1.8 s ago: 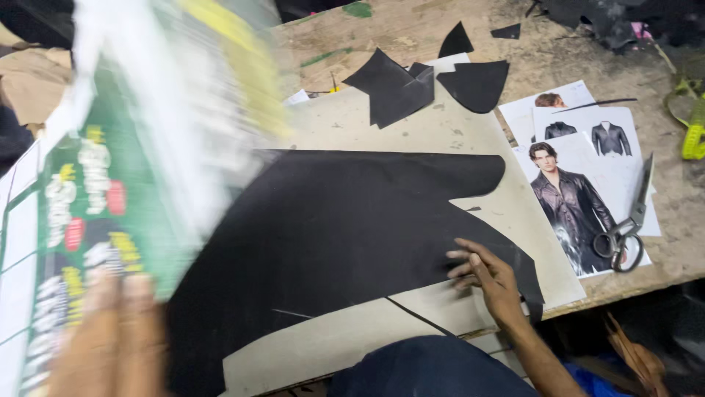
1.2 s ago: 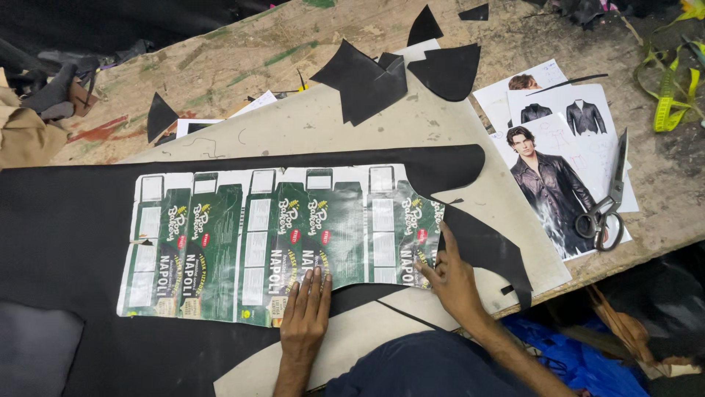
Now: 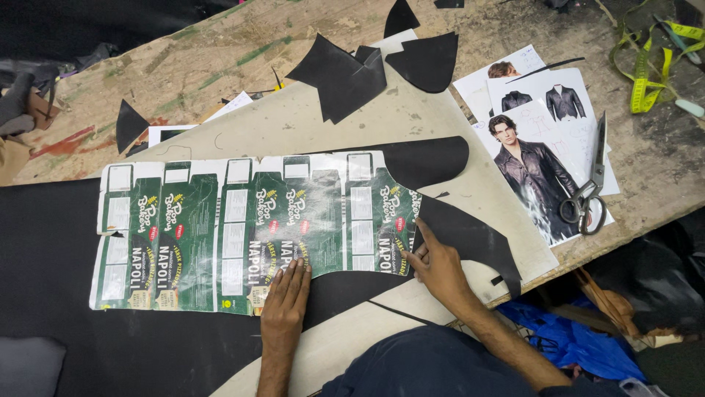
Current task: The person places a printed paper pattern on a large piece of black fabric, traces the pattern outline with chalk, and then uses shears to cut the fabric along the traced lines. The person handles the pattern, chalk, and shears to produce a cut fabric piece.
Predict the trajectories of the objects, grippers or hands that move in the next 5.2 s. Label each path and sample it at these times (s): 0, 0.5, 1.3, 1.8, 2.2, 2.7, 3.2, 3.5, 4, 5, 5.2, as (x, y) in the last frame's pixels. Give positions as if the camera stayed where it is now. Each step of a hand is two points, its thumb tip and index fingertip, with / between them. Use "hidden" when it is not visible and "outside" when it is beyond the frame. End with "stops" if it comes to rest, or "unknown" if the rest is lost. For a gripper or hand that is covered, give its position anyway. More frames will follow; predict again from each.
green printed paper pattern: (253, 234) (252, 233) (255, 237) (255, 243) (261, 240) (263, 241) (256, 217) (266, 201) (276, 228) (273, 239) (267, 239)
pale tailor's chalk: (690, 107) (690, 107) (690, 107) (690, 107) (690, 107) (690, 107) (690, 107) (690, 107) outside (433, 195) (421, 193)
left hand: (300, 287)/(307, 266) (300, 289)/(307, 270) (302, 292)/(309, 271) (308, 313)/(317, 273) (395, 221)/(387, 190) (400, 237)/(381, 163) (402, 210)/(380, 158) (408, 206)/(387, 153) (421, 221)/(396, 161) (421, 219)/(394, 171) (420, 220)/(390, 172)
right hand: (404, 256)/(417, 221) (401, 257)/(414, 218) (399, 258)/(417, 214) (399, 260)/(418, 210) (402, 258)/(420, 211) (404, 273)/(418, 211) (433, 255)/(431, 212) (626, 156)/(640, 141) (678, 133)/outside (441, 203)/(437, 190) (431, 200)/(427, 189)

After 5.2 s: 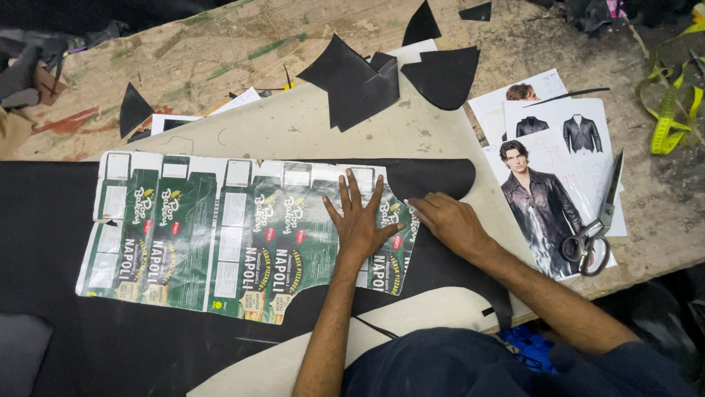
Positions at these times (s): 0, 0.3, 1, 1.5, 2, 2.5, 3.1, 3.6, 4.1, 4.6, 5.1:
green printed paper pattern: (248, 236) (246, 239) (250, 242) (247, 239) (249, 240) (250, 242) (257, 248) (255, 246) (258, 239) (262, 236) (264, 235)
pale tailor's chalk: (409, 203) (398, 199) (375, 162) (348, 161) (358, 159) (494, 188) (504, 206) (504, 206) (497, 191) (347, 165) (327, 157)
left hand: (405, 231)/(380, 179) (406, 232)/(376, 178) (405, 229)/(375, 178) (408, 225)/(374, 178) (408, 224)/(374, 179) (403, 220)/(373, 180) (341, 219)/(342, 191) (341, 215)/(317, 186) (348, 209)/(323, 176) stops
right hand: (417, 212)/(413, 201) (404, 209)/(404, 197) (383, 172)/(381, 159) (364, 166)/(354, 158) (375, 164)/(362, 157) (490, 194)/(497, 172) (421, 298)/(427, 261) (428, 249)/(432, 230) (490, 186)/(503, 178) (355, 171)/(352, 161) (332, 163)/(330, 153)

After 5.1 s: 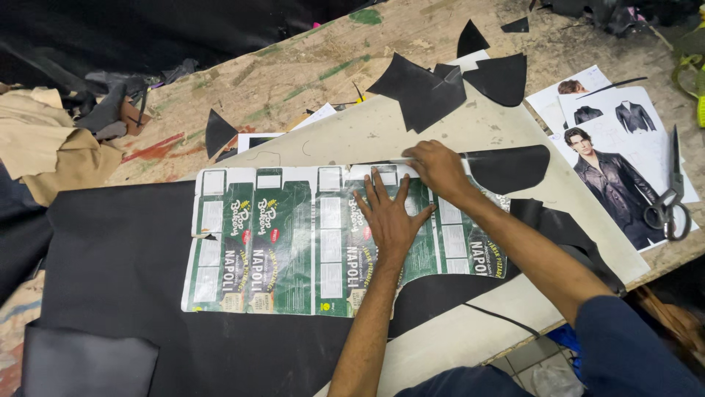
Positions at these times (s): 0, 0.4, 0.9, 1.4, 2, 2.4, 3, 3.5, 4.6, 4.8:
pale tailor's chalk: (407, 159) (369, 159) (428, 158) (536, 193) (518, 200) (511, 198) (492, 279) (510, 268) (529, 260) (529, 260)
left hand: (436, 209)/(405, 177) (433, 208)/(403, 182) (435, 208)/(403, 178) (435, 210)/(404, 176) (484, 245)/(481, 195) (480, 260)/(497, 193) (447, 252)/(479, 212) (433, 251)/(481, 223) (448, 278)/(452, 225) (440, 229)/(441, 204)
right hand: (410, 165)/(408, 156) (377, 168)/(371, 159) (442, 162)/(433, 155) (533, 209)/(536, 185) (513, 211)/(522, 193) (505, 207)/(515, 191) (505, 286)/(507, 274) (515, 274)/(520, 262) (452, 276)/(469, 252) (473, 278)/(508, 253)

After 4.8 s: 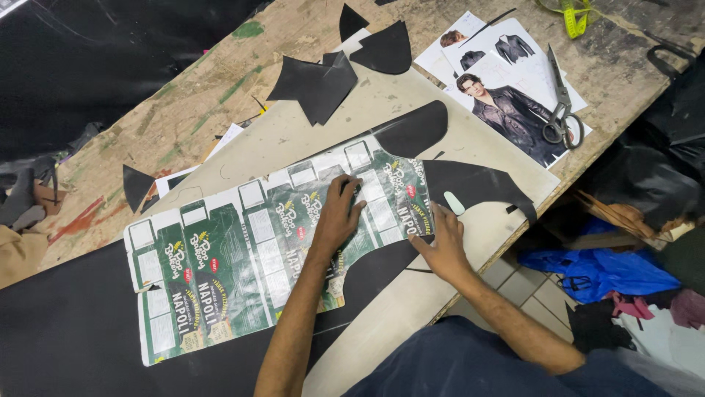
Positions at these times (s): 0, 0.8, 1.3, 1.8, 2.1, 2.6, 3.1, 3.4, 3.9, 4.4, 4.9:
left hand: (365, 204)/(359, 181) (350, 196)/(334, 173) (348, 186)/(327, 166) (377, 204)/(351, 168) (374, 203)/(343, 171) (306, 204)/(275, 181) (305, 202)/(275, 180) (300, 201)/(273, 180) (278, 204)/(265, 182) (280, 211)/(267, 185) (287, 205)/(268, 185)
right hand: (412, 237)/(434, 204) (327, 246)/(321, 231) (351, 244)/(341, 220) (423, 214)/(424, 196) (373, 195)/(389, 156) (368, 204)/(384, 167) (325, 212)/(332, 168) (310, 206)/(315, 164) (276, 198)/(271, 164) (301, 252)/(296, 215) (392, 248)/(406, 209)

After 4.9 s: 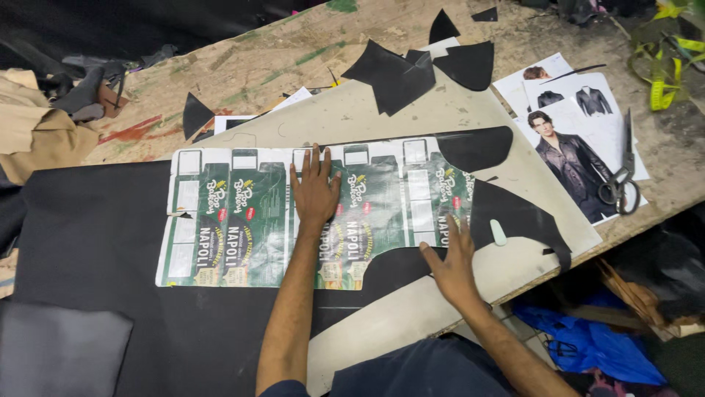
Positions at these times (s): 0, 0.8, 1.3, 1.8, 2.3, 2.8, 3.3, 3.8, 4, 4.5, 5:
green printed paper pattern: (314, 216) (294, 207) (296, 190) (289, 190) (289, 186) (296, 182) stops
right hand: (423, 248)/(450, 217) (311, 263)/(302, 248) (306, 253)/(295, 235) (316, 264)/(303, 256) (311, 254)/(301, 244) (317, 254)/(308, 241) (316, 256)/(308, 244) (315, 258)/(308, 244) (316, 258)/(308, 244) (317, 260)/(309, 244) (318, 260)/(307, 237)

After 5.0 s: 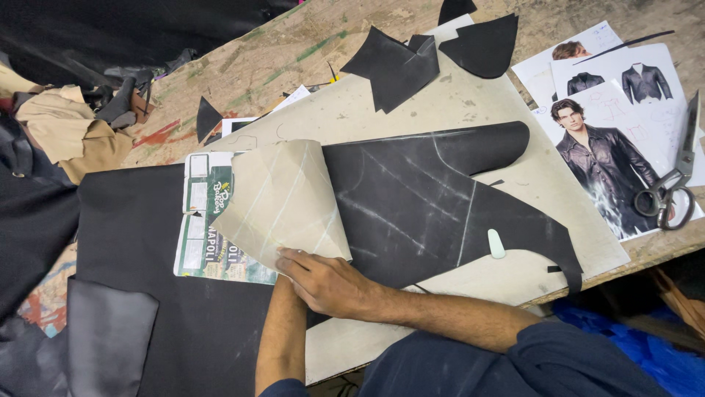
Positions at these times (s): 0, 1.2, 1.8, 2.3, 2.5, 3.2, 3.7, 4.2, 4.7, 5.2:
green printed paper pattern: (263, 212) (301, 217) (344, 129) (605, 33) (654, 35) stops
large metal shears: (675, 178) (675, 178) (675, 178) (675, 178) (675, 178) (675, 178) (675, 178) outside (681, 223) (466, 363)
right hand: (293, 280)/(282, 259) (385, 223)/(396, 183) (475, 125)/(480, 100) (676, 56)/outside (652, 110)/outside (443, 204)/(444, 161) (619, 161)/(644, 140) (664, 198)/outside (704, 198)/(687, 198) outside

